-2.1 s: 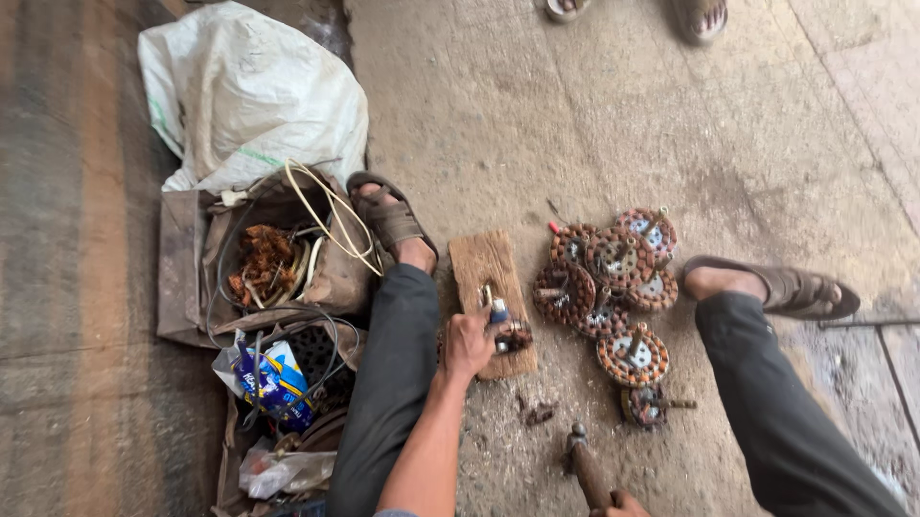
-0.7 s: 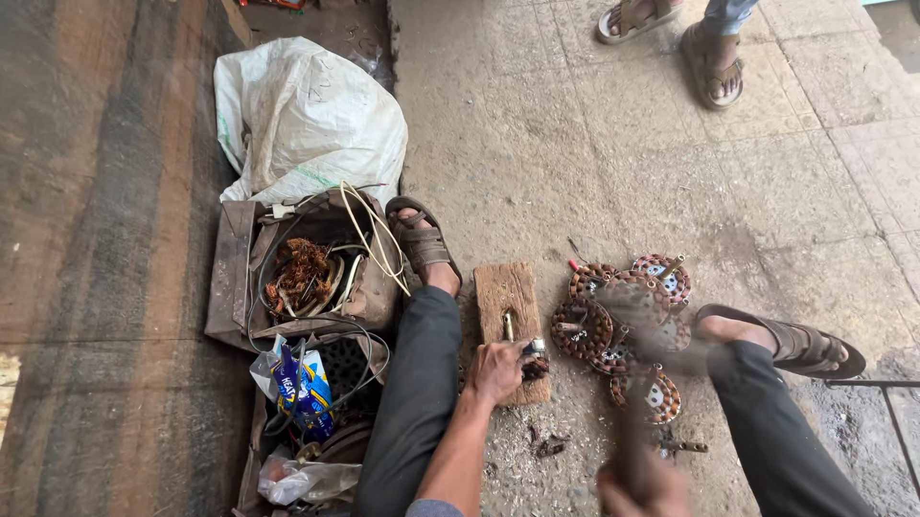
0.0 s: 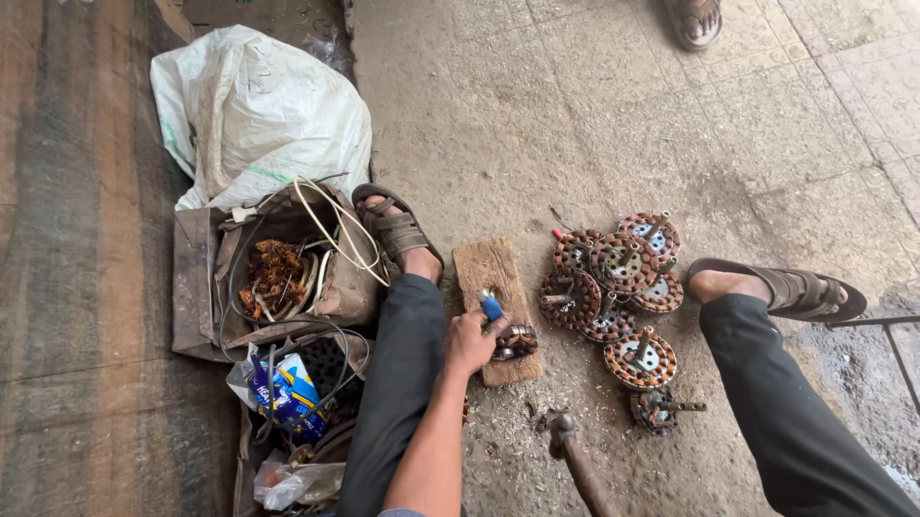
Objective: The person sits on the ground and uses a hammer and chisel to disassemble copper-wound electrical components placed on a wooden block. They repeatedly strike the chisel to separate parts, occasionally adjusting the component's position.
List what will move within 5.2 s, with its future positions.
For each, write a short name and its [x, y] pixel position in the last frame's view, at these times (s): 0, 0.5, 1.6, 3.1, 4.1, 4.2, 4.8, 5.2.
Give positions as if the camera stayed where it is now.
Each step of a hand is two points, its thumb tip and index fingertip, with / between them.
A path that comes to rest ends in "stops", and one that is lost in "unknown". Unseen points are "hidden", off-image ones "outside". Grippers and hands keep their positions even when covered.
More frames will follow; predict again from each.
wooden-handled ball-peen hammer: hidden [611, 377] [573, 377] [590, 471] [594, 485] [595, 485] [570, 383] [634, 362]
blue-handled chisel: [492, 312] [506, 333] [510, 336] [495, 308] [497, 321] [499, 324] [508, 331] [512, 331]
left hand: [508, 319]/[500, 322] [516, 331]/[511, 324] [506, 335]/[517, 318] [494, 336]/[483, 317] [508, 327]/[506, 319] [509, 330]/[505, 322] [523, 340]/[510, 334] [522, 343]/[517, 317]

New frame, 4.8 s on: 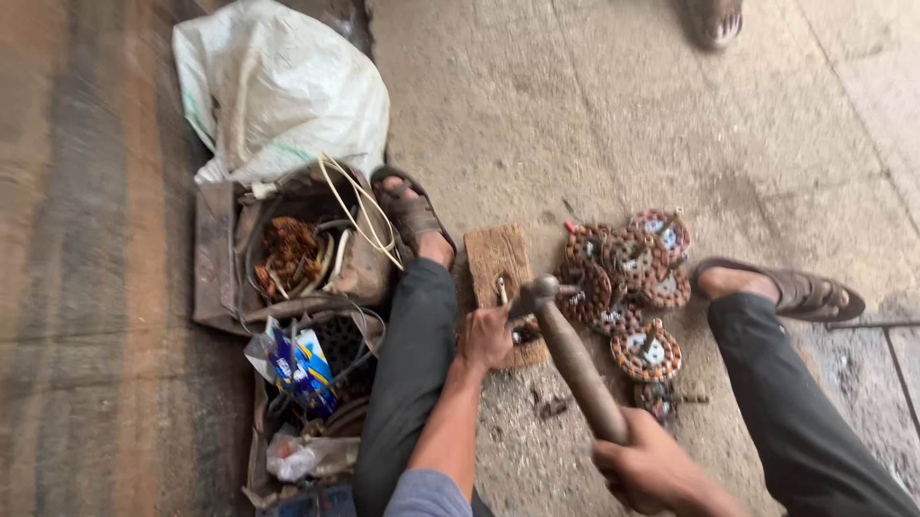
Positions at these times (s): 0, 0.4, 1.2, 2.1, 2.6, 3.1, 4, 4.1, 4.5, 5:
wooden-handled ball-peen hammer: [578, 366] [641, 348] [598, 450] [611, 334] [604, 359] [594, 399] [597, 456] [597, 456] [599, 463] [594, 454]
blue-handled chisel: [515, 316] [519, 316] [507, 294] [523, 316] [525, 319] [519, 306] [505, 297] [511, 296] [505, 296] [514, 303]
left hand: [530, 325]/[516, 319] [527, 329]/[524, 303] [519, 297]/[510, 304] [525, 313]/[525, 307] [515, 315]/[526, 305] [529, 312]/[522, 306] [490, 326]/[488, 301] [496, 323]/[491, 303] [515, 292]/[507, 290] [494, 321]/[494, 310]
right hand: [603, 451]/[607, 417] [611, 434]/[624, 409] [692, 289]/[714, 265] [659, 445]/[657, 405] [632, 460]/[632, 443] [601, 476]/[608, 468] [709, 282]/[721, 277] [710, 282]/[721, 276] [707, 284]/[717, 277] [706, 279]/[714, 273]

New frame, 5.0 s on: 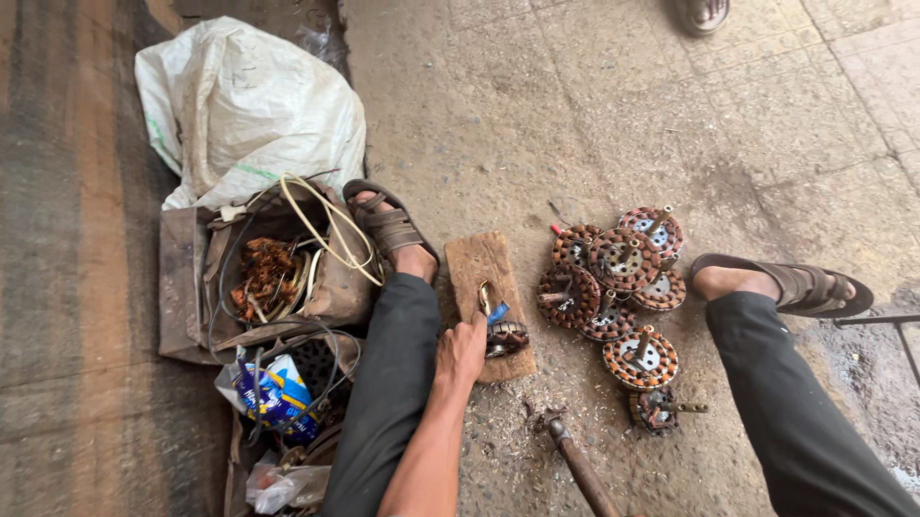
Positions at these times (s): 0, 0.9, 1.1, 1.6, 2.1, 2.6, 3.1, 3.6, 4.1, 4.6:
wooden-handled ball-peen hammer: [582, 471] [586, 480] [586, 479] [585, 451] [554, 383] [598, 388] [597, 413] [606, 466] [599, 374] [586, 351]
blue-handled chisel: [494, 316] [482, 316] [487, 317] [493, 322] [501, 324] [508, 326] [476, 305] [490, 311] [501, 331] [506, 328]
left hand: [475, 335]/[474, 324] [497, 327]/[496, 317] [501, 326]/[498, 318] [501, 326]/[497, 314] [500, 326]/[498, 319] [513, 332]/[507, 313] [493, 316]/[486, 321] [503, 317]/[500, 315] [510, 332]/[507, 318] [506, 329]/[507, 317]
right hand: [692, 282]/[702, 275] [685, 283]/[691, 276] [660, 329]/[665, 320] outside [594, 479]/[608, 462] [615, 486]/[632, 489] [618, 513]/[621, 512] outside [601, 494]/[614, 465] [571, 457]/[586, 420]

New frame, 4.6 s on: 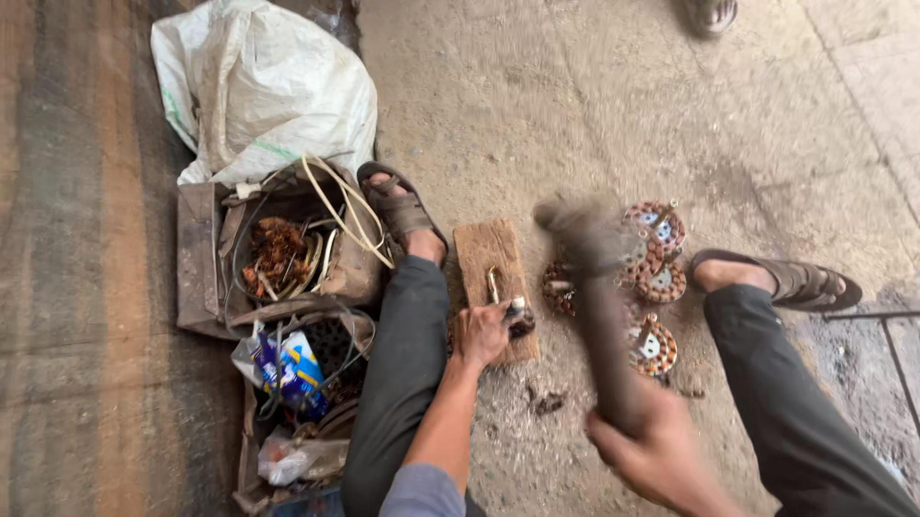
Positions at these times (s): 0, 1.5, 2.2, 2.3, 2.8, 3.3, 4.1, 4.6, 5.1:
wooden-handled ball-peen hammer: [604, 327] [587, 467] [592, 470] [590, 470] [589, 474] [590, 471] [578, 349] [618, 376] [593, 453]
blue-handled chisel: [512, 312] [463, 282] [499, 287] [502, 306] [499, 304] [503, 304] [505, 313] [502, 300] [493, 293]
left hand: [512, 313]/[513, 301] [482, 305]/[467, 293] [511, 287]/[501, 281] [513, 300]/[505, 288] [511, 311]/[511, 303] [515, 309]/[514, 300] [513, 310]/[515, 298] [503, 311]/[497, 306] [506, 298]/[488, 306]
right hand: [588, 423]/[602, 391] [700, 280]/[721, 280] [694, 281]/[720, 278] [693, 282]/[719, 278] outside/[633, 515] outside [612, 439]/[627, 433] [652, 459]/[657, 450] outside/[615, 510]

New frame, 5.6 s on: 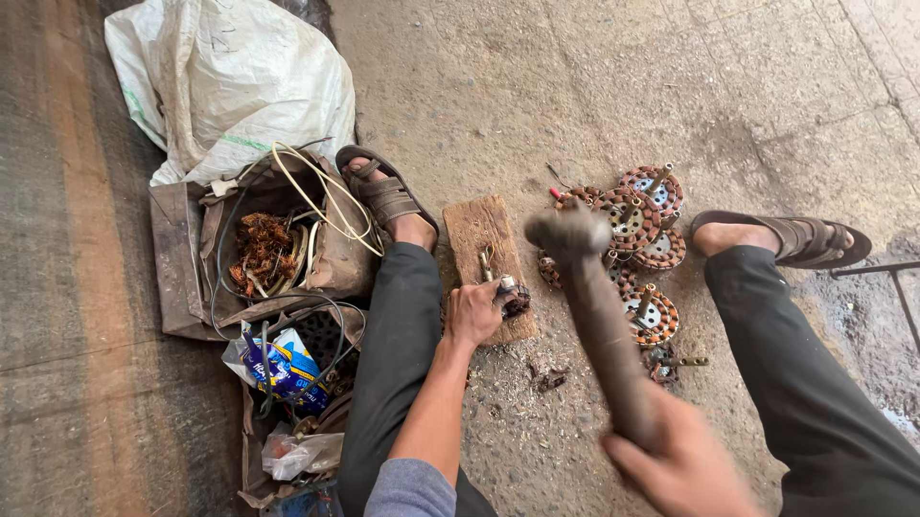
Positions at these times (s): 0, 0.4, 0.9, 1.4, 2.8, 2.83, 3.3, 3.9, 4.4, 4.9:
wooden-handled ball-peen hammer: [604, 330] [634, 255] [586, 421] [586, 447] [597, 411] [595, 398] [568, 347] [596, 439] [588, 439] [588, 439]
blue-handled chisel: [503, 293] [506, 294] [526, 295] [540, 284] [499, 291] [500, 290] [503, 301] [499, 284] [461, 265] [496, 279]
left hand: [512, 292]/[508, 284] [508, 296]/[508, 281] [491, 299]/[520, 282] [509, 301]/[532, 298] [509, 297]/[512, 286] [509, 297]/[511, 286] [513, 299]/[502, 288] [516, 286]/[504, 280] [489, 274]/[473, 271] [490, 305]/[480, 283]
right hand: [602, 445]/[608, 412] [617, 405]/[635, 383] [655, 341]/[672, 314] [693, 237]/[715, 224] [624, 484]/[628, 472] [632, 478]/[635, 466] [596, 420]/[600, 411] [610, 493]/[612, 483] [602, 490]/[614, 479] [607, 497]/[625, 483]

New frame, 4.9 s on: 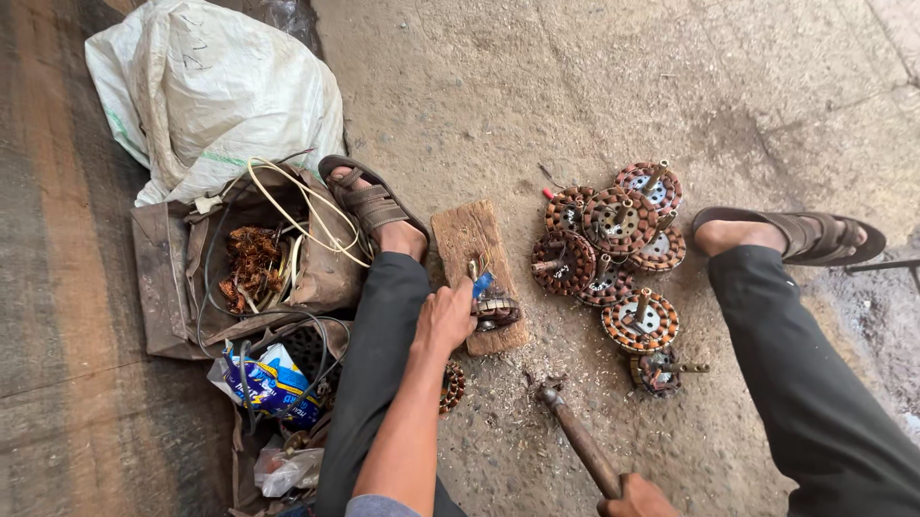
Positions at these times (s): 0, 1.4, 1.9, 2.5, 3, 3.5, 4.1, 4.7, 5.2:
wooden-handled ball-peen hammer: [584, 445] [586, 386] [553, 282] [560, 335] [567, 459] [577, 428] [553, 361] [556, 328] [559, 357]
blue-handled chisel: [479, 287] [479, 294] [483, 295] [486, 297] [471, 283] [478, 292] [489, 314] [495, 305] [492, 304]
left hand: [473, 313]/[463, 291] [489, 298]/[488, 287] [487, 302]/[489, 290] [484, 302]/[487, 296] [480, 289]/[479, 289] [489, 297]/[490, 289] [491, 300]/[490, 302] [482, 313]/[492, 292] [482, 310]/[492, 295]
right hand: [602, 505]/[622, 490] [613, 490]/[625, 470] [620, 396]/[625, 378] [574, 433]/[588, 418] [681, 239]/[704, 229] [605, 430]/[619, 418] [581, 456]/[592, 444] [593, 450]/[600, 433] [574, 447]/[580, 424]

